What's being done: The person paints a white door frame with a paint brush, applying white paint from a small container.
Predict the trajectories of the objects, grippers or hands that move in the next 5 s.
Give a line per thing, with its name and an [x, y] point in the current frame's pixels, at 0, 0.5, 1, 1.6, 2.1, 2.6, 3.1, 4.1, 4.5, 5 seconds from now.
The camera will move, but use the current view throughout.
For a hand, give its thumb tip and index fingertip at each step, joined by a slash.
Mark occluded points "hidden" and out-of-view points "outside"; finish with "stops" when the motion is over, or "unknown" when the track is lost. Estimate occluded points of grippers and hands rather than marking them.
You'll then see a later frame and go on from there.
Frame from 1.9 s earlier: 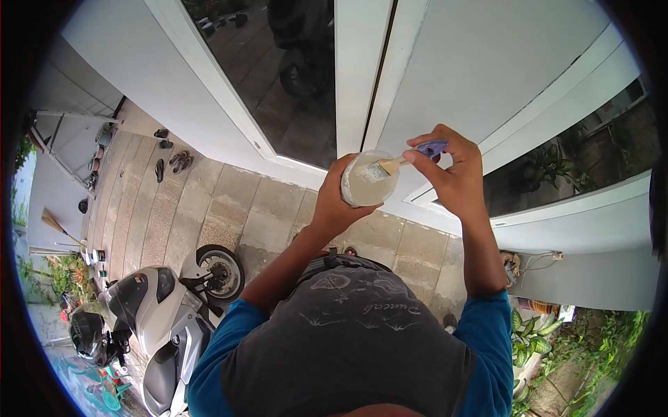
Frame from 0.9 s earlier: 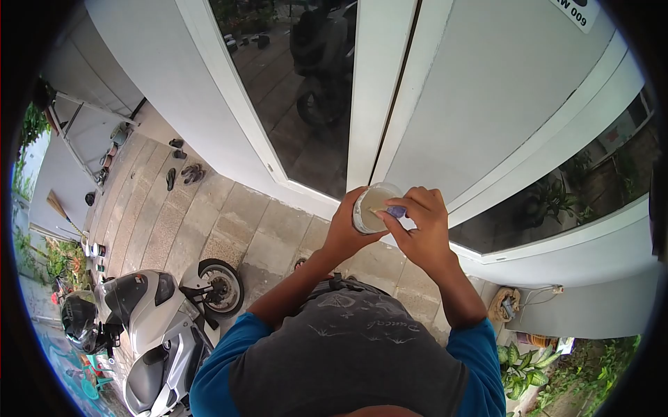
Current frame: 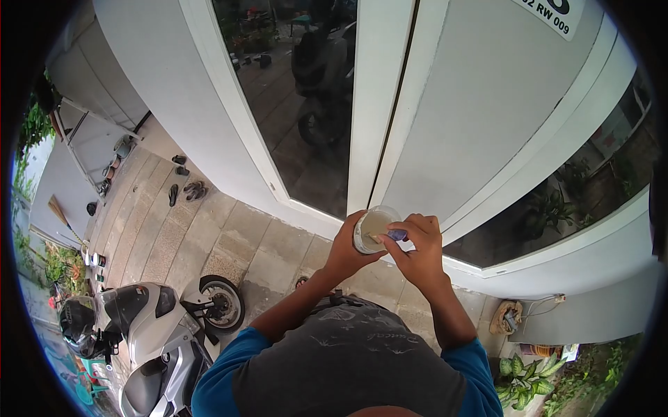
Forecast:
small plastic paint cup: [376, 229] [364, 228] [345, 206] [330, 192] [328, 202] [327, 193] [329, 196] [349, 211] [351, 216] [353, 216]
paint brush with purple-tipped wooden handle: [388, 236] [376, 233] [352, 204] [326, 187] [330, 203] [329, 203] [327, 205] [370, 217] [377, 226] [382, 231]
left hand: [385, 253]/[368, 213] [375, 251]/[358, 211] [350, 230]/[342, 191] [325, 212]/[332, 175] [321, 221]/[334, 186] [322, 213]/[331, 179] [323, 214]/[332, 179] [351, 231]/[345, 194] [356, 237]/[347, 200] [359, 237]/[348, 201]
right hand: [384, 239]/[391, 231] [373, 236]/[379, 229] [350, 207]/[358, 201] [324, 188]/[331, 186] [331, 200]/[334, 202] [334, 208]/[338, 208] [326, 214]/[338, 214] [376, 225]/[382, 222] [386, 233]/[390, 228] [392, 237]/[394, 234]

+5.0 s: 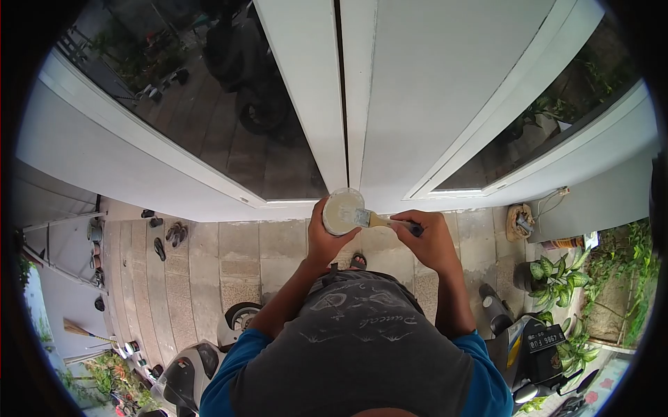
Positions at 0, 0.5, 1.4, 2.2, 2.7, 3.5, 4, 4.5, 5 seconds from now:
small plastic paint cup: [343, 212] [328, 204] [284, 200] [287, 201] stops
paint brush with purple-tipped wooden handle: [384, 222] [388, 184] [359, 173] [354, 178] [366, 120] [361, 126] [355, 181] [361, 144] [362, 127]
left hand: [358, 230]/[331, 198] [348, 220]/[317, 193] [303, 218]/[274, 189] [304, 221]/[279, 189] stops
right hand: [397, 226]/[397, 219] [398, 203]/[391, 194] [360, 182]/[355, 182] [355, 187]/[350, 189] [367, 152]/[357, 137] [361, 153]/[350, 144] [353, 188]/[347, 184] [359, 164]/[352, 155] [362, 154]/[350, 149]

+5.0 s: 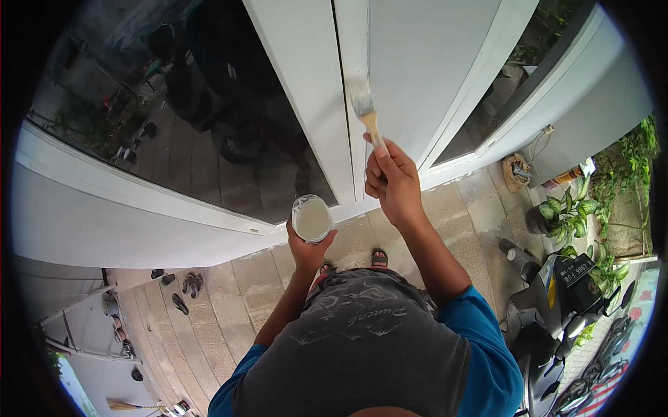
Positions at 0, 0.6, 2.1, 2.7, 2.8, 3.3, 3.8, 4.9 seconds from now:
paint brush with purple-tipped wooden handle: [371, 123] [369, 162] [369, 192] [366, 131] [365, 155] [372, 131] [367, 187] [369, 161]
right hand: [379, 149]/[365, 147] [374, 171]/[363, 171] [369, 195]/[362, 197] [374, 150]/[361, 147] [371, 170]/[361, 169] [383, 149]/[366, 147] [368, 192]/[362, 193] [374, 168]/[364, 170]

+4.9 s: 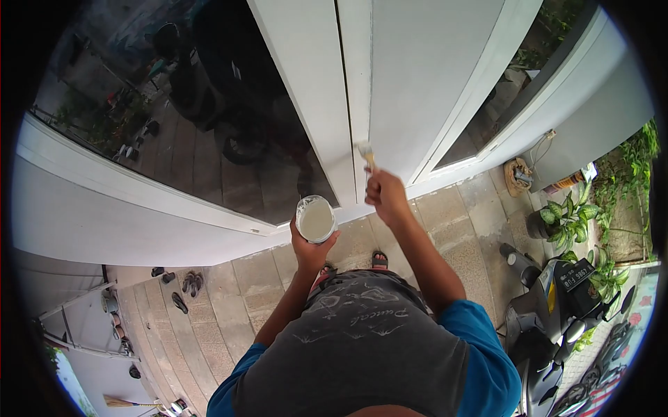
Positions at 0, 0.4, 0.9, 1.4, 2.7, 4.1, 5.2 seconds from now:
small plastic paint cup: [315, 219] [318, 219] [317, 219] [317, 220] [315, 219] [359, 221] [358, 217]
paint brush with purple-tipped wooden handle: [371, 163] [371, 113] [365, 171] [367, 146] [364, 175] [430, 181] [364, 203]
left hand: [336, 232]/[303, 211] [339, 233]/[304, 210] [338, 233]/[304, 210] [338, 233]/[304, 210] [337, 232]/[302, 209] [379, 234]/[338, 204] [384, 230]/[338, 199]
right hand: [375, 170]/[365, 172] [380, 139]/[364, 134] [369, 177]/[360, 181] [372, 164]/[361, 163] [368, 184]/[359, 188] [453, 183]/[452, 174] [368, 208]/[370, 195]

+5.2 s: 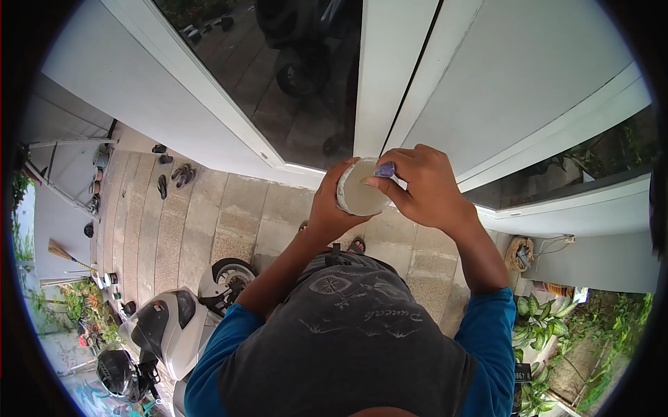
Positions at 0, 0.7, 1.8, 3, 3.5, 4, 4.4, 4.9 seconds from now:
small plastic paint cup: [362, 188] [374, 180] [377, 177] [371, 182] [377, 187] [375, 188] [372, 170] [367, 165]
paint brush with purple-tipped wooden handle: [376, 175] [390, 166] [389, 166] [394, 194] [405, 195] [412, 197] [402, 195] [406, 185]
left hand: [378, 215]/[354, 161] [385, 206]/[365, 154] [387, 203]/[368, 153] [377, 206]/[358, 162] [382, 211]/[367, 167] [381, 211]/[366, 167] [378, 196]/[362, 150] [378, 191]/[360, 149]
right hand: [377, 181]/[385, 171] [389, 168]/[399, 162] [386, 173]/[397, 165] [398, 199]/[402, 189] [411, 197]/[413, 188] [423, 199]/[424, 193] [417, 210]/[419, 203] [415, 202]/[411, 198]

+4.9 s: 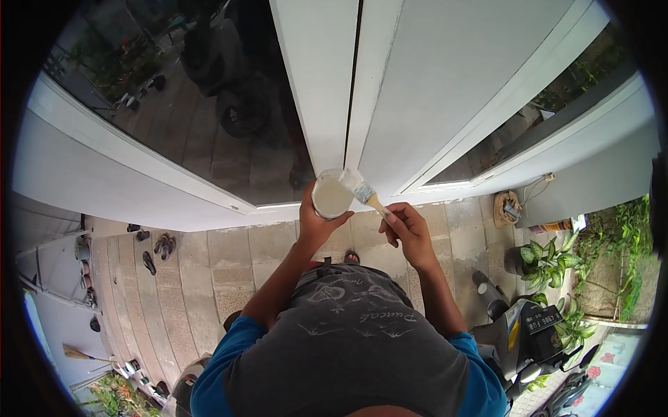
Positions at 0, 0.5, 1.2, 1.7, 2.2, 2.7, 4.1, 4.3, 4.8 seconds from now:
small plastic paint cup: [333, 194] [313, 202] [311, 205] stops
paint brush with purple-tipped wooden handle: [376, 203] [389, 142] [378, 148] [363, 173] [394, 108] [362, 176] [367, 164] [364, 177] [374, 136]
left hand: [352, 215]/[322, 181] [333, 223]/[303, 190] unknown
right hand: [390, 216]/[385, 213] [394, 164]/[395, 151] [384, 168]/[379, 160] [367, 183]/[364, 177] [394, 144]/[394, 123] [365, 186]/[362, 180] [370, 179]/[367, 169] [367, 186]/[363, 181] [376, 159]/[373, 146]

